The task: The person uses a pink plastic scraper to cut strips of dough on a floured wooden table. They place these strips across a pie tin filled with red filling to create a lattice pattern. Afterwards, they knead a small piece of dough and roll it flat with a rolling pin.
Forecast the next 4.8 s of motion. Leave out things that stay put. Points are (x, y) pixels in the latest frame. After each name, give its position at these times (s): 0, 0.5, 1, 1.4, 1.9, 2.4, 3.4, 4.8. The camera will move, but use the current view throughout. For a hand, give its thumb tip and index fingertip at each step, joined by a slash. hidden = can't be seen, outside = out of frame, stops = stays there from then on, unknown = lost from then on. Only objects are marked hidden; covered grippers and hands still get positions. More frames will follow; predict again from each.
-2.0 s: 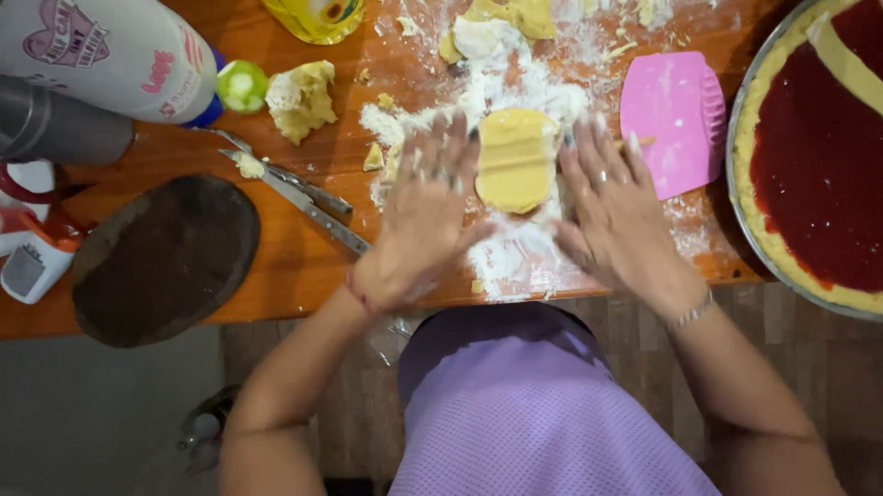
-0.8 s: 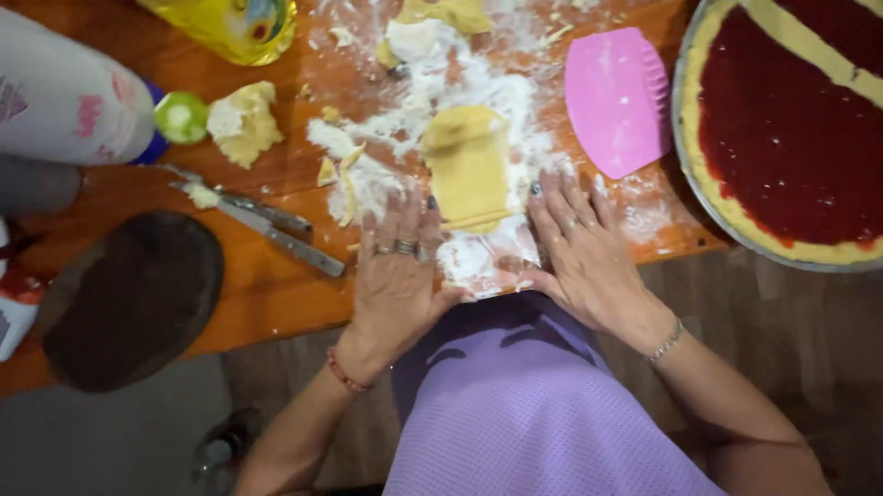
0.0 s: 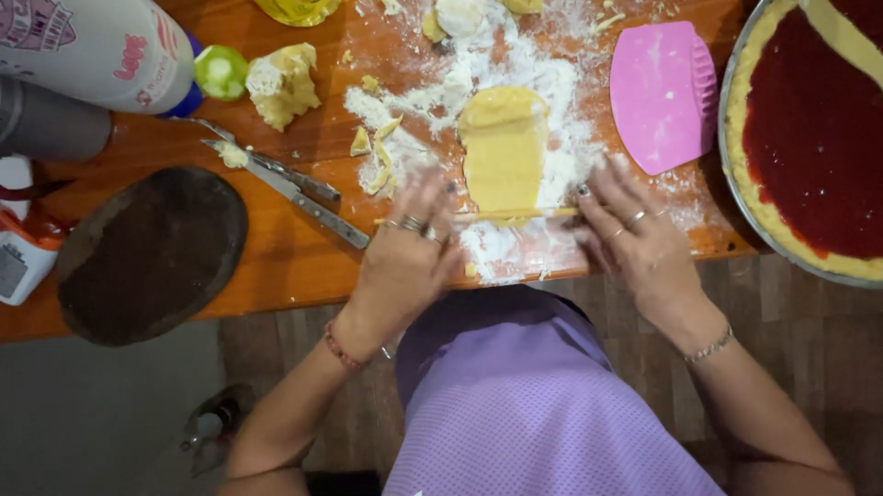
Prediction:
thin wooden rolling stick: (505, 215) (506, 161) (506, 165) (504, 190) (510, 229) (510, 244) (504, 163) (506, 205)
left hand: (471, 250)/(461, 195) (445, 172)/(441, 164) (473, 107)/(435, 68) (474, 170)/(436, 86) (465, 231)/(452, 161) (467, 239)/(456, 222) (484, 244)/(455, 166) (486, 311)/(458, 210)
right hand: (578, 237)/(572, 199) (586, 162)/(583, 158) (555, 80)/(559, 27) (574, 124)/(578, 69) (564, 216)/(564, 187) (562, 251)/(566, 230) (531, 225)/(553, 158) (553, 283)/(556, 205)

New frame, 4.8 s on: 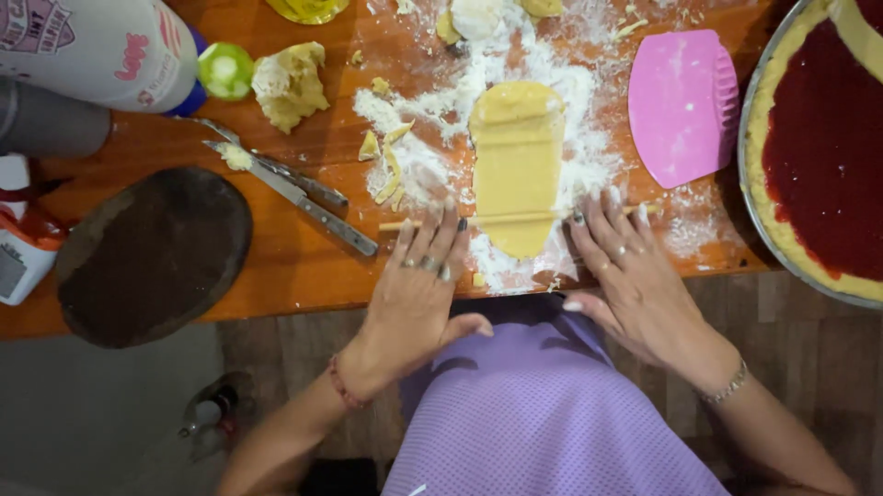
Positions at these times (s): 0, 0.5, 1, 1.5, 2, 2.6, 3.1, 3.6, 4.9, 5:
thin wooden rolling stick: (519, 218) (518, 198) (518, 163) (518, 141) (518, 141) (521, 106) (522, 95) (522, 94) (518, 79) (517, 74)
left hand: (496, 326)/(470, 221) (501, 288)/(473, 196) (497, 262)/(472, 162) (501, 235)/(470, 145) (503, 230)/(471, 138) (496, 199)/(466, 108) (497, 185)/(466, 89) (492, 196)/(462, 103) (478, 159)/(454, 71) (485, 156)/(454, 65)
right hand: (564, 298)/(570, 220) (546, 270)/(551, 189) (563, 234)/(574, 156) (555, 208)/(576, 129) (558, 201)/(574, 123) (559, 170)/(572, 95) (559, 162)/(574, 86) (557, 166)/(569, 90) (596, 75)/(578, 72) (595, 64)/(578, 63)

